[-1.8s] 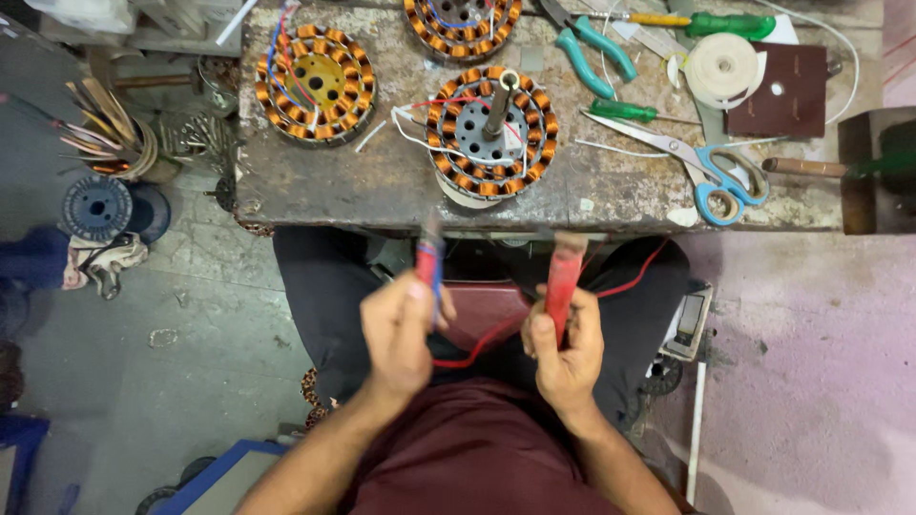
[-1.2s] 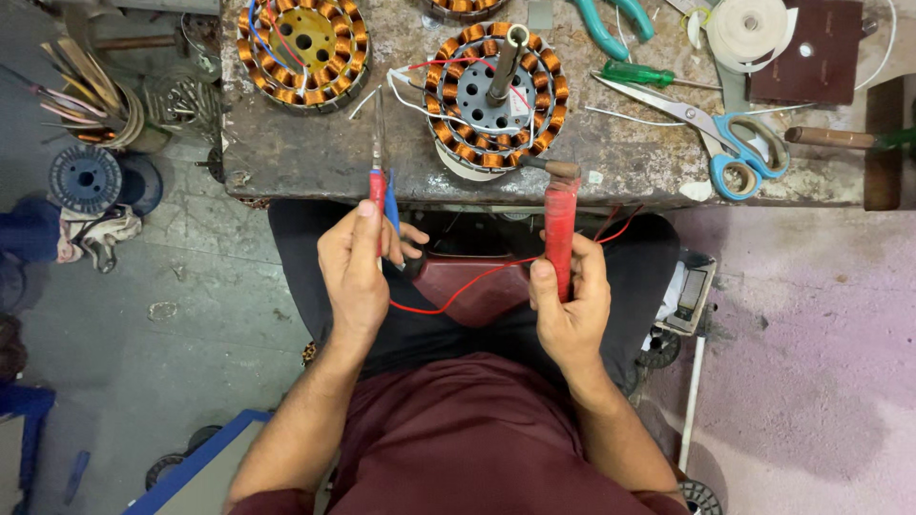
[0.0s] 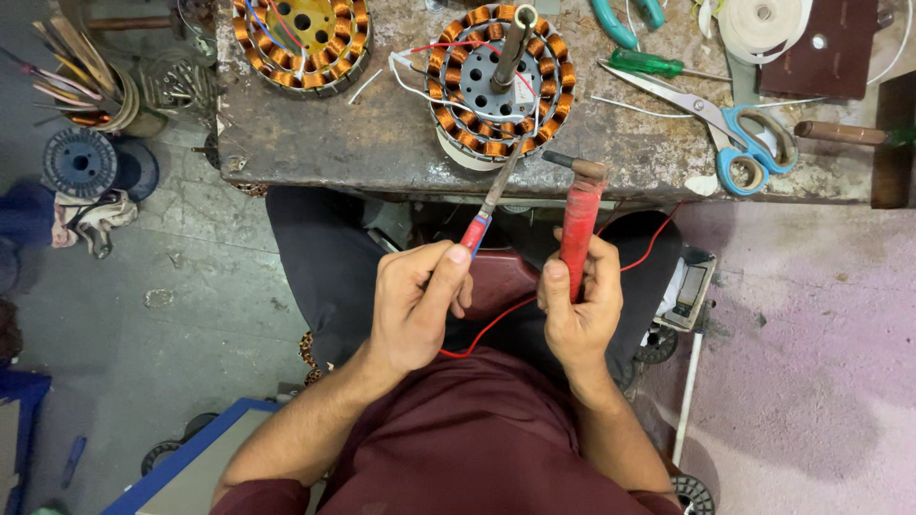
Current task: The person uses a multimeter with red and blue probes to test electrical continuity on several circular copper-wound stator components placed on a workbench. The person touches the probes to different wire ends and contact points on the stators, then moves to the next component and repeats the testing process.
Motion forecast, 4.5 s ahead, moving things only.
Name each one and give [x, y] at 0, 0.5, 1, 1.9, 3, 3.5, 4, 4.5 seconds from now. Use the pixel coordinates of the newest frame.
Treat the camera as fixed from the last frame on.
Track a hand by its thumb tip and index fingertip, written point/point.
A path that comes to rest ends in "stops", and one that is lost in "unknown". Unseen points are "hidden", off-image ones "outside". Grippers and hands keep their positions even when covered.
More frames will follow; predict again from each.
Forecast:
pliers with red and blue handles: [481, 223] [482, 226] [482, 227] [482, 228] [481, 223] [478, 223] [500, 233] [581, 278]
red-handled electrode probe: [578, 232] [574, 232] [568, 229] [569, 230] [601, 247] [602, 249] [622, 257] [621, 296]
left hand: [459, 249]/[461, 295] [459, 250]/[462, 295] [460, 251]/[461, 298] [460, 252]/[458, 300] [454, 252]/[499, 274] [449, 244]/[498, 273] [488, 267]/[474, 298] [572, 336]/[527, 306]
right hand: [553, 262]/[565, 235] [549, 261]/[563, 235] [544, 257]/[557, 229] [545, 257]/[557, 230] [568, 274]/[582, 248] [567, 275]/[580, 251] [575, 284]/[588, 273] [563, 309]/[560, 299]

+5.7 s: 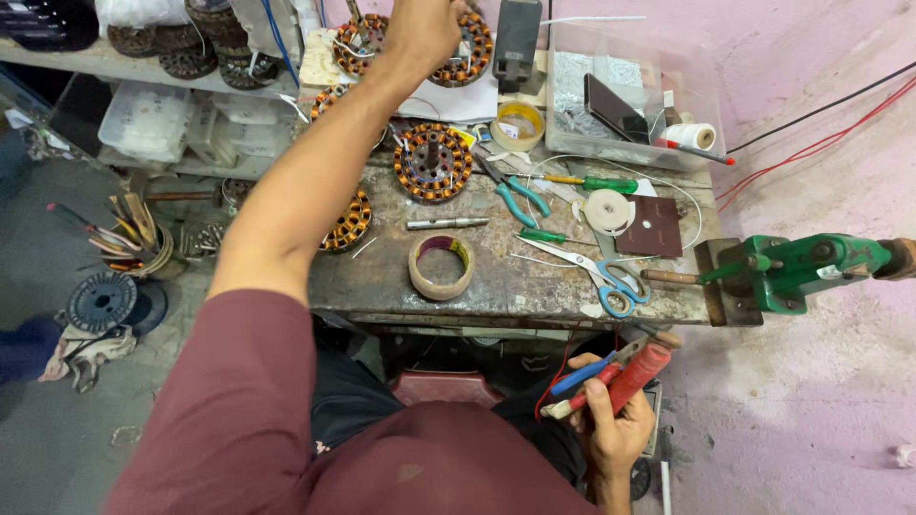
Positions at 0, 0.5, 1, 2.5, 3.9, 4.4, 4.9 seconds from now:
pliers with red and blue handles: [601, 370] [595, 366] [581, 363] [437, 352] [352, 295] [353, 296] [356, 301]
red-handled electrode probe: [635, 378] [629, 367] [613, 363] [468, 341] [398, 291] [386, 296] [391, 286]
copper stator with shaft and blue and red leads: [432, 163] [432, 163] [431, 163] [424, 268] [432, 269] [435, 267] [446, 268]
right hand: [593, 380]/[588, 371] [590, 373]/[586, 362] [577, 374]/[572, 366] [438, 366]/[442, 360] [384, 322]/[402, 283] [372, 327]/[387, 305] [383, 312]/[398, 286]

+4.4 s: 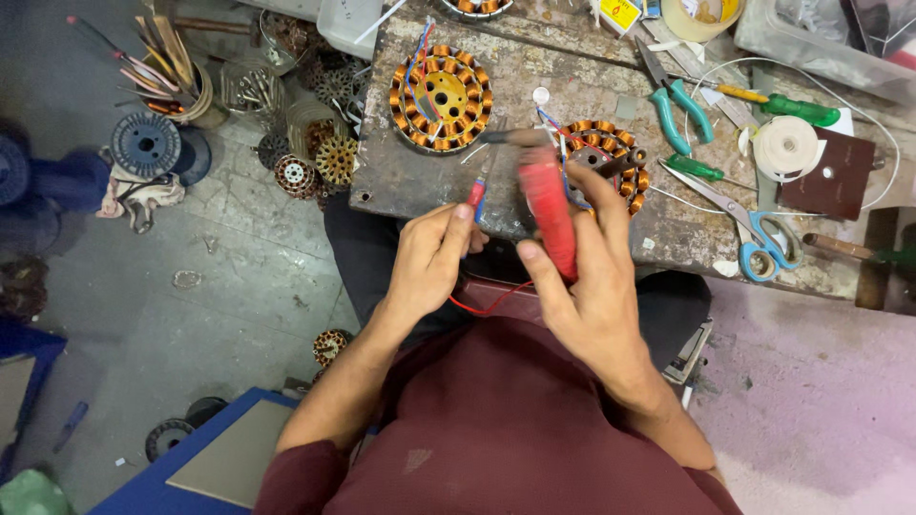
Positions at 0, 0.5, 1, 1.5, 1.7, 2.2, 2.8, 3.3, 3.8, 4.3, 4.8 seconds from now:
red-handled electrode probe: [550, 210] [548, 195] [599, 231] [591, 228] [591, 226] [734, 247] [669, 258] [660, 251] [663, 251] [660, 252] [669, 253]
copper stator with shaft and blue and red leads: [593, 175] [593, 175] [574, 187] stops
left hand: [463, 205]/[477, 237] [457, 211]/[471, 253] [448, 206]/[462, 243] [449, 207]/[453, 249] [453, 205]/[454, 250] [453, 206]/[455, 251] [459, 196]/[460, 243] stops
right hand: [527, 247]/[548, 221] [530, 226]/[559, 197] [548, 245]/[561, 213] [541, 245]/[557, 207] [541, 244]/[555, 211] [671, 259]/[701, 236] [686, 286]/[680, 252] [677, 285]/[674, 247] [677, 285]/[679, 248] [673, 288]/[678, 251] [680, 288]/[686, 251]

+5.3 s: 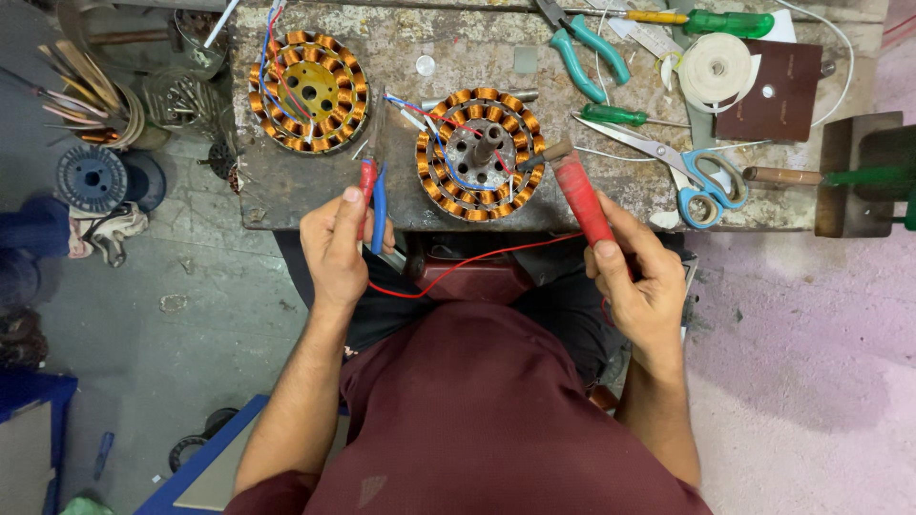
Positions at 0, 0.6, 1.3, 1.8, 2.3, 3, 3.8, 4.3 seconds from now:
red-handled electrode probe: [584, 205] [584, 205] [678, 237] [591, 212] [591, 214] [639, 252] [569, 243] [570, 241]
right hand: [599, 242]/[604, 198] [600, 243]/[605, 199] [676, 282]/[693, 229] [601, 250]/[612, 208] [598, 247]/[612, 207] [631, 283]/[648, 235] [571, 268]/[591, 233] [572, 268]/[593, 232]

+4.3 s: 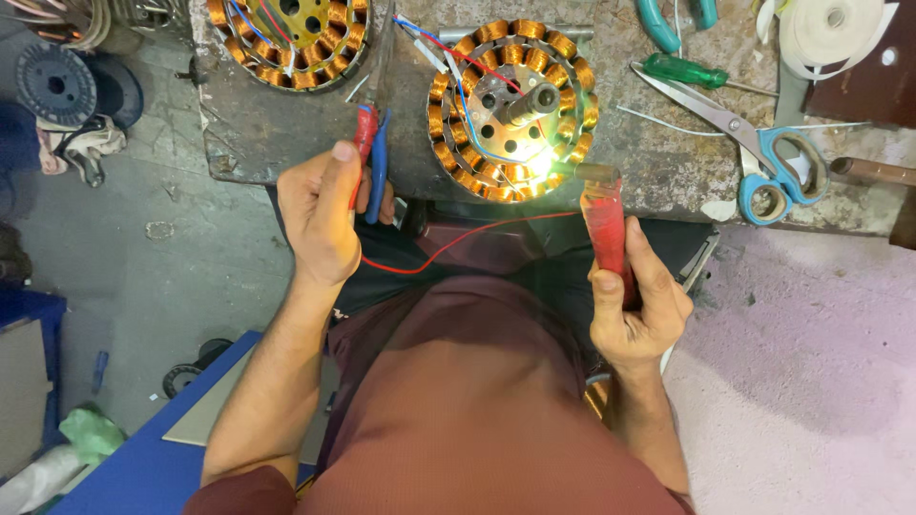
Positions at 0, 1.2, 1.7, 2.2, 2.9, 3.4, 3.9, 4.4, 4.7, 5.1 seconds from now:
red-handled electrode probe: [605, 229] [686, 276] [596, 234] [600, 232] [635, 267] [583, 262] [581, 260] [640, 297] [587, 264] [582, 261]
right hand: [602, 262]/[636, 222] [653, 317]/[715, 270] [594, 264]/[625, 225] [596, 263]/[628, 225] [617, 299]/[664, 257] [577, 289]/[610, 253] [578, 286]/[611, 251] [615, 328]/[669, 281] [582, 291]/[616, 256] [580, 287]/[611, 255]

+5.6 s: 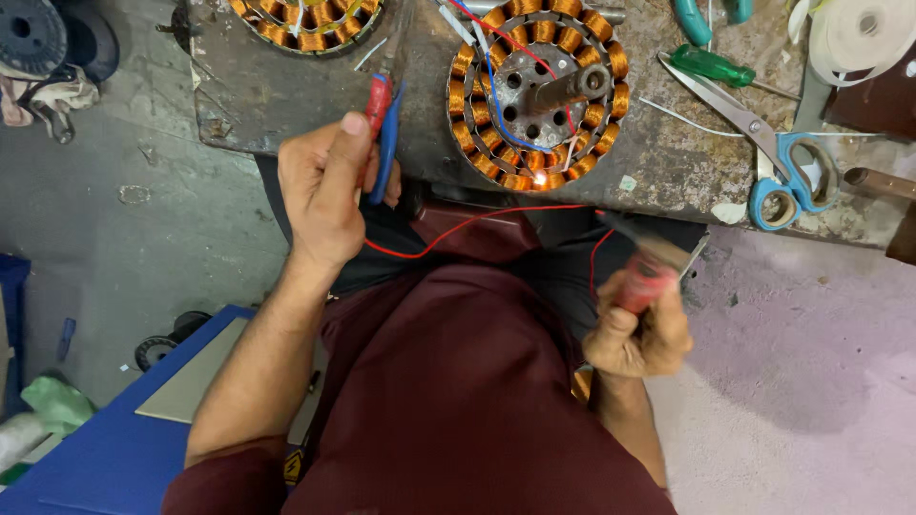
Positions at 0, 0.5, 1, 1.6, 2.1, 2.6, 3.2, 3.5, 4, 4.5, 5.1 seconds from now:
pliers with red and blue handles: [384, 97] [383, 96] [383, 97] [382, 99] [329, 130] [654, 336] [724, 309] [709, 297] [719, 290] stops
red-handled electrode probe: [644, 283] [602, 256] [599, 253] [601, 252] [724, 304] [711, 387] [790, 348] [777, 327] [792, 321] [798, 340] [800, 339]
copper stator with shaft and blue and red leads: [538, 92] [538, 92] [538, 92] [538, 92] [538, 92] [538, 92] [580, 29] outside outside stops
copper stator with yellow centre: [306, 6] [306, 6] [306, 6] [306, 6] [306, 6] [306, 6] [306, 6] [306, 6] [306, 6] outside [448, 108]
left hand: [350, 119]/[368, 187] [348, 121]/[369, 188] [349, 121]/[369, 188] [348, 119]/[368, 186] [296, 174]/[345, 221] [635, 509]/[590, 396] [708, 17]/outside outside outside [235, 61]/outside [420, 206]/outside
right hand: [619, 312]/[675, 279] [593, 283]/[634, 250] [591, 281]/[631, 249] [594, 282]/[632, 249] [653, 317]/[665, 298] [588, 366]/[590, 339] [698, 333]/[691, 321] [694, 320]/[684, 304] [706, 316]/[694, 306] [703, 327]/[699, 308] [701, 325]/[699, 306]

